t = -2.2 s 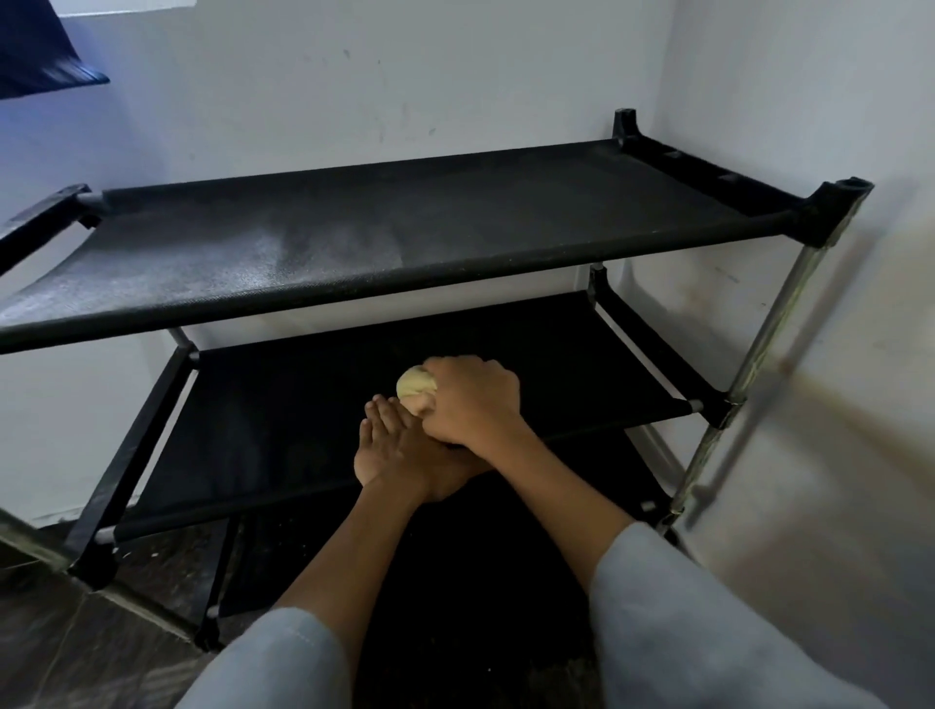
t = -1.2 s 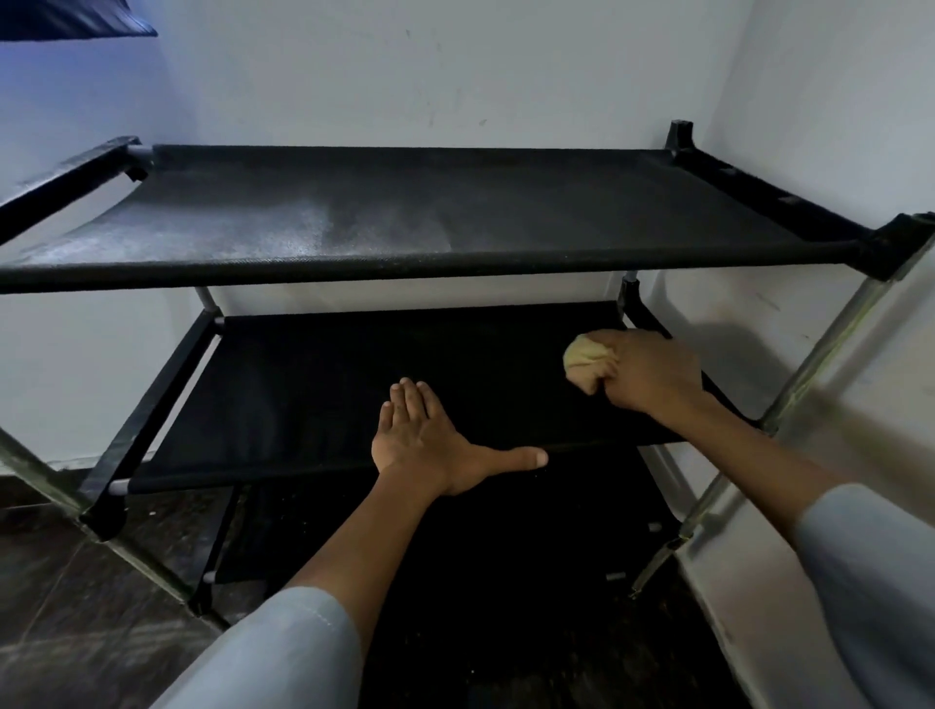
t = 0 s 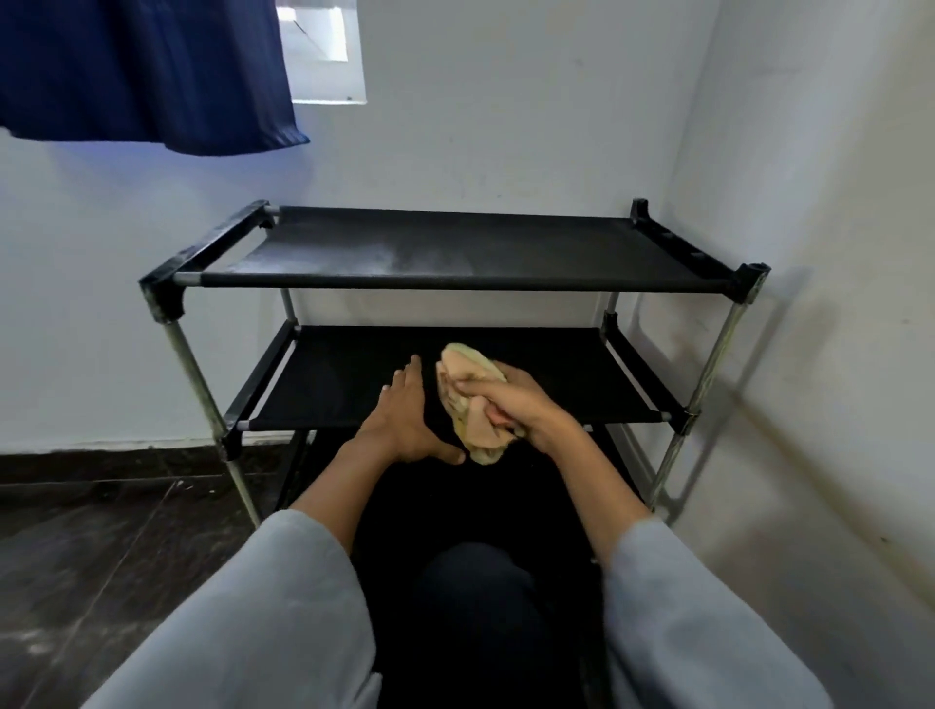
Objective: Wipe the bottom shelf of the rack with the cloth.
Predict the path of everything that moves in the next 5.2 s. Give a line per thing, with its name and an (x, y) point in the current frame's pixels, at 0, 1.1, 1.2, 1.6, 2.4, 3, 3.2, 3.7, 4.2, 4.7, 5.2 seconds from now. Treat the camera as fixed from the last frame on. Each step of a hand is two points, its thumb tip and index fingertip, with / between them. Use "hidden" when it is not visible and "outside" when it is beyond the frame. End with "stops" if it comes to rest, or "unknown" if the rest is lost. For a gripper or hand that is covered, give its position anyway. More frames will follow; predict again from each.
crumpled pale yellow cloth: (476, 402) (341, 487) (340, 481) (330, 493) (337, 481) (348, 489) (337, 458) (386, 449) (340, 432) (367, 453) (448, 425)
left hand: (462, 458)/(414, 354) (336, 508)/(296, 472) (337, 508)/(295, 472) (336, 508)/(292, 469) (339, 509)/(296, 470) (336, 530)/(311, 461) (367, 522)/(307, 463) (368, 507)/(308, 462) stops
right hand: (452, 387)/(459, 372) (341, 496)/(324, 468) (345, 486)/(325, 463) (329, 496)/(301, 472) (342, 486)/(321, 468) (347, 497)/(325, 478) (343, 463)/(322, 444) (386, 459)/(385, 434) (341, 440)/(335, 423) (365, 459)/(366, 438) (449, 439)/(456, 412)

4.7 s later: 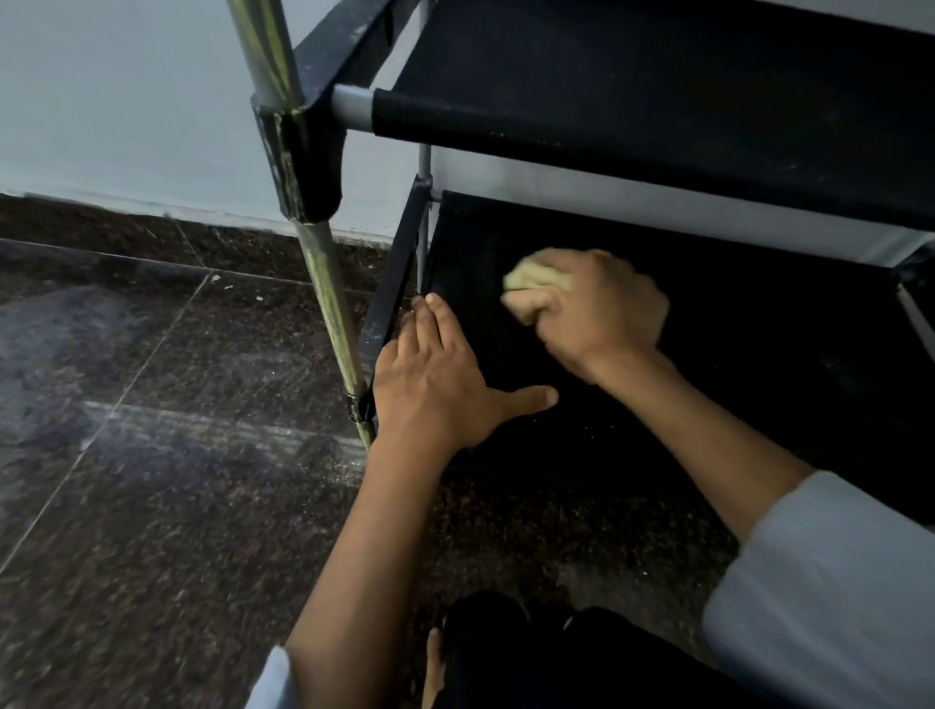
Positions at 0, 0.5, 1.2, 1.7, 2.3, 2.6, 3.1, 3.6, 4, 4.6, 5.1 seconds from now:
crumpled pale yellow cloth: (536, 287) (671, 263) (569, 265) (503, 292) (663, 360) (546, 343) (668, 360) (631, 354) (692, 366) (639, 351) (483, 341)
left hand: (557, 392)/(434, 283) (558, 392)/(436, 284) (558, 394)/(430, 282) (557, 394)/(430, 277) (561, 395)/(433, 276) (559, 397)/(434, 277) (559, 395)/(432, 278) (559, 399)/(431, 279) (558, 401)/(433, 280) (558, 406)/(437, 281) (543, 403)/(434, 278)
right hand: (534, 297)/(534, 258) (672, 289)/(690, 241) (581, 283)/(559, 236) (515, 310)/(483, 262) (670, 379)/(630, 326) (563, 364)/(518, 309) (663, 381)/(640, 327) (629, 369)/(603, 333) (690, 385)/(664, 327) (654, 371)/(611, 324) (494, 355)/(455, 305)

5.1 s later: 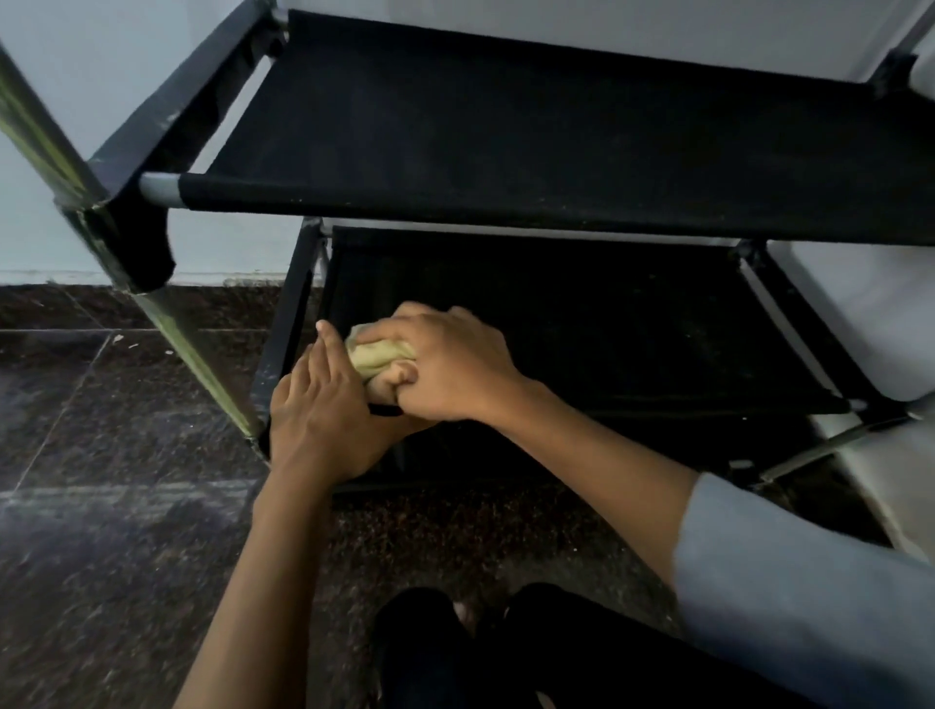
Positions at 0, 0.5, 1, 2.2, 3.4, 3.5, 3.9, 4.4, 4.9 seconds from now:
crumpled pale yellow cloth: (380, 363) (686, 339) (564, 313) (601, 280) (501, 297) (513, 294) (397, 284) (437, 277) (496, 367)
left hand: (442, 411)/(328, 311) (472, 403)/(347, 303) (576, 410)/(428, 294) (582, 416)/(436, 301) (580, 413)/(422, 295) (579, 416)/(420, 297) (579, 411)/(407, 286) (578, 408)/(412, 278) (575, 402)/(409, 275)
right hand: (391, 374)/(348, 334) (685, 358)/(689, 306) (574, 334)/(569, 290) (592, 307)/(615, 274) (464, 324)/(494, 260) (477, 331)/(518, 253) (395, 294)/(384, 267) (438, 292)/(432, 246) (502, 396)/(454, 348)

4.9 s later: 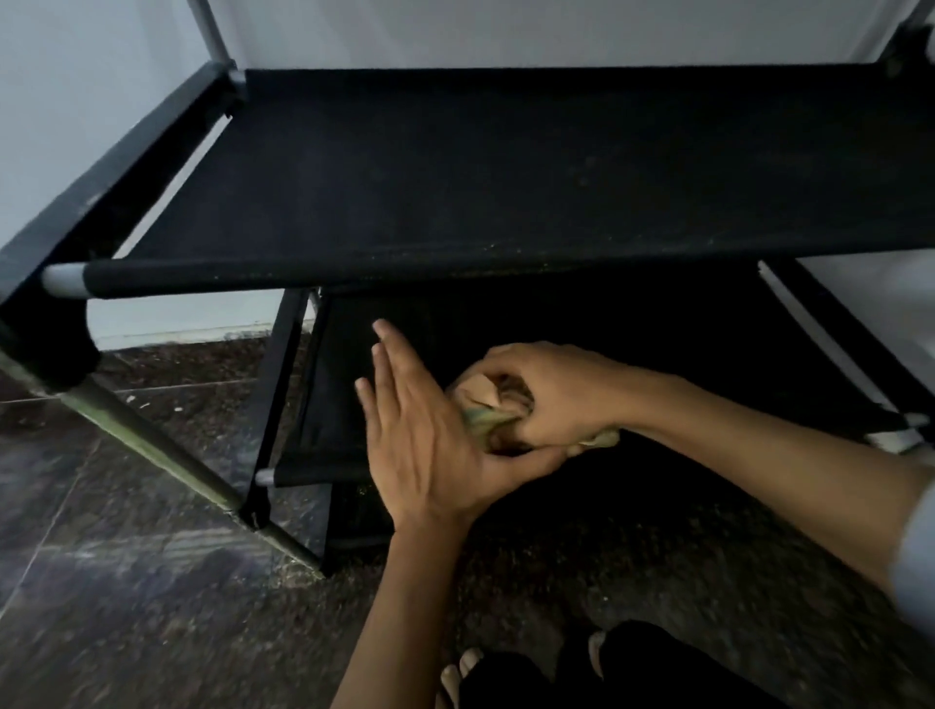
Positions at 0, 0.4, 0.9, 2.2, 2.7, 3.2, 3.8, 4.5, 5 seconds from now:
crumpled pale yellow cloth: (492, 409) (391, 306) (620, 377) (490, 372) (482, 376) (576, 414) (629, 354) (576, 300) (618, 407)
left hand: (579, 447)/(385, 323) (538, 431)/(343, 341) (541, 451)/(363, 339) (549, 457)/(372, 345) (550, 457)/(380, 351) (554, 462)/(387, 356) (548, 459)/(399, 353) (636, 453)/(521, 333) (652, 453)/(522, 331)
right hand: (501, 441)/(446, 393) (384, 292)/(394, 278) (615, 403)/(588, 353) (498, 402)/(475, 351) (500, 397)/(458, 347) (589, 439)/(539, 391) (623, 385)/(608, 335) (580, 286)/(593, 259) (622, 427)/(587, 376)

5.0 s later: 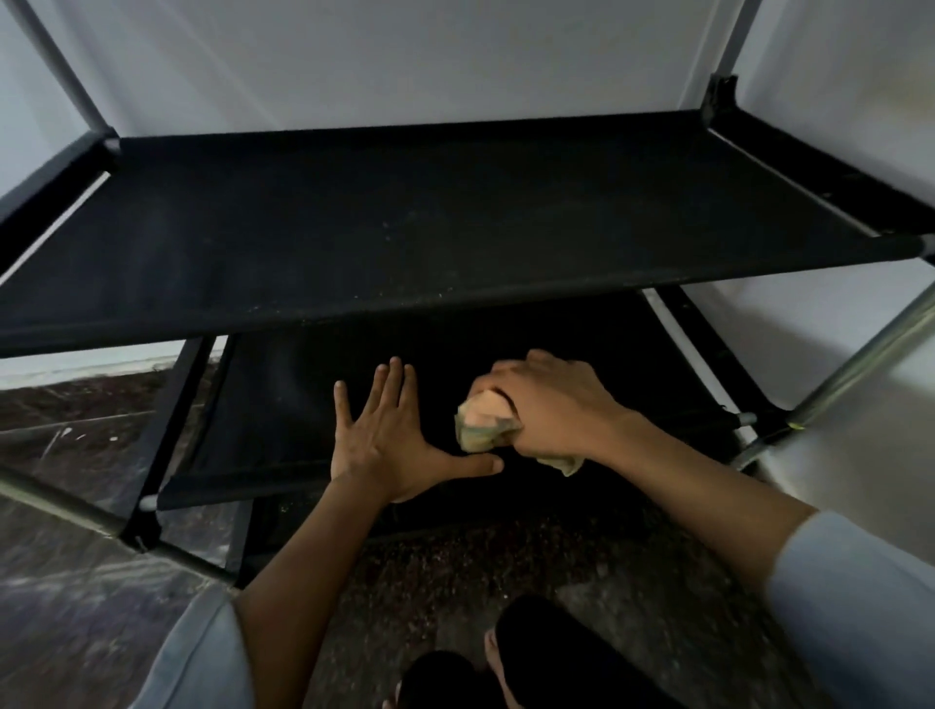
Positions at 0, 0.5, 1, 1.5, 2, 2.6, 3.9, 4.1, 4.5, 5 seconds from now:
crumpled pale yellow cloth: (488, 421) (506, 345) (550, 391) (471, 388) (637, 375) (599, 313) (677, 422) (750, 433) (789, 465) (693, 514)
left hand: (501, 462)/(410, 355) (500, 465)/(411, 356) (561, 453)/(446, 347) (567, 461)/(449, 325) (591, 457)/(489, 331) (629, 447)/(542, 348) (563, 464)/(466, 360) (467, 498)/(358, 389) (306, 586)/(138, 441) (104, 700)/(9, 588)
right hand: (491, 439)/(461, 394) (521, 352)/(505, 323) (561, 408)/(535, 361) (487, 403)/(455, 368) (657, 401)/(622, 352) (602, 313)/(610, 297) (693, 453)/(642, 402) (762, 478)/(710, 408) (796, 522)/(747, 450) (736, 608)/(603, 484)

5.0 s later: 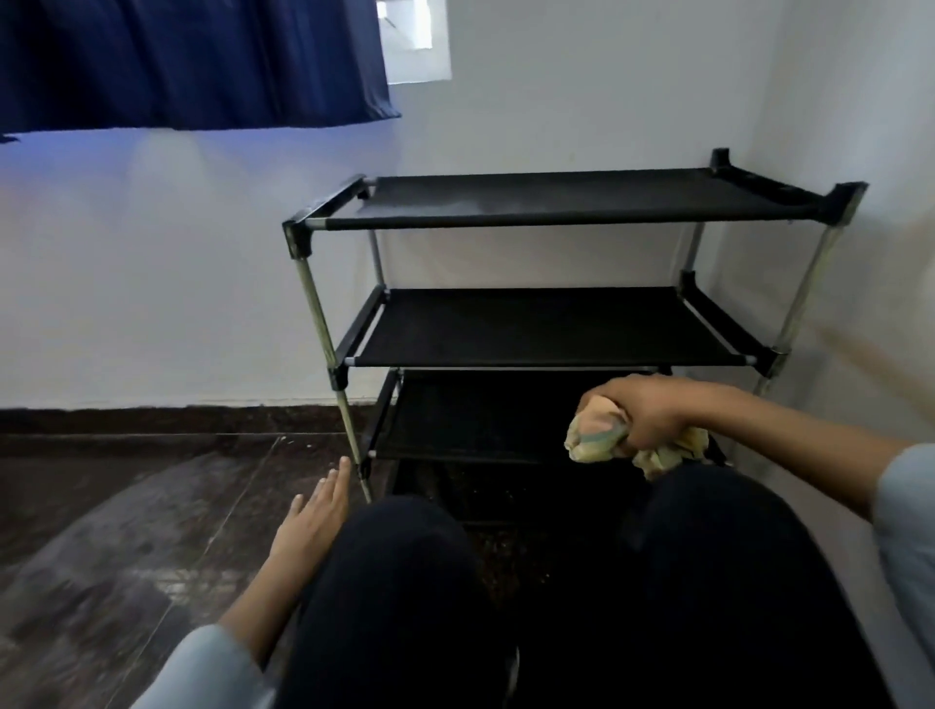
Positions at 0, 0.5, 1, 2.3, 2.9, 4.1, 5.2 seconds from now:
crumpled pale yellow cloth: (605, 431) (467, 545) (414, 504) (437, 510) (412, 478) (461, 482) (463, 498)
left hand: (368, 513)/(342, 459) (422, 550)/(397, 515) (409, 521)/(392, 482) (396, 513)/(381, 470) (396, 515)/(390, 478) (438, 517)/(414, 487) (464, 517)/(439, 489)
right hand: (615, 459)/(577, 424) (465, 559)/(451, 532) (426, 515)/(412, 489) (415, 502)/(412, 496) (417, 479)/(418, 466) (449, 477)/(457, 471) (469, 498)/(464, 482)

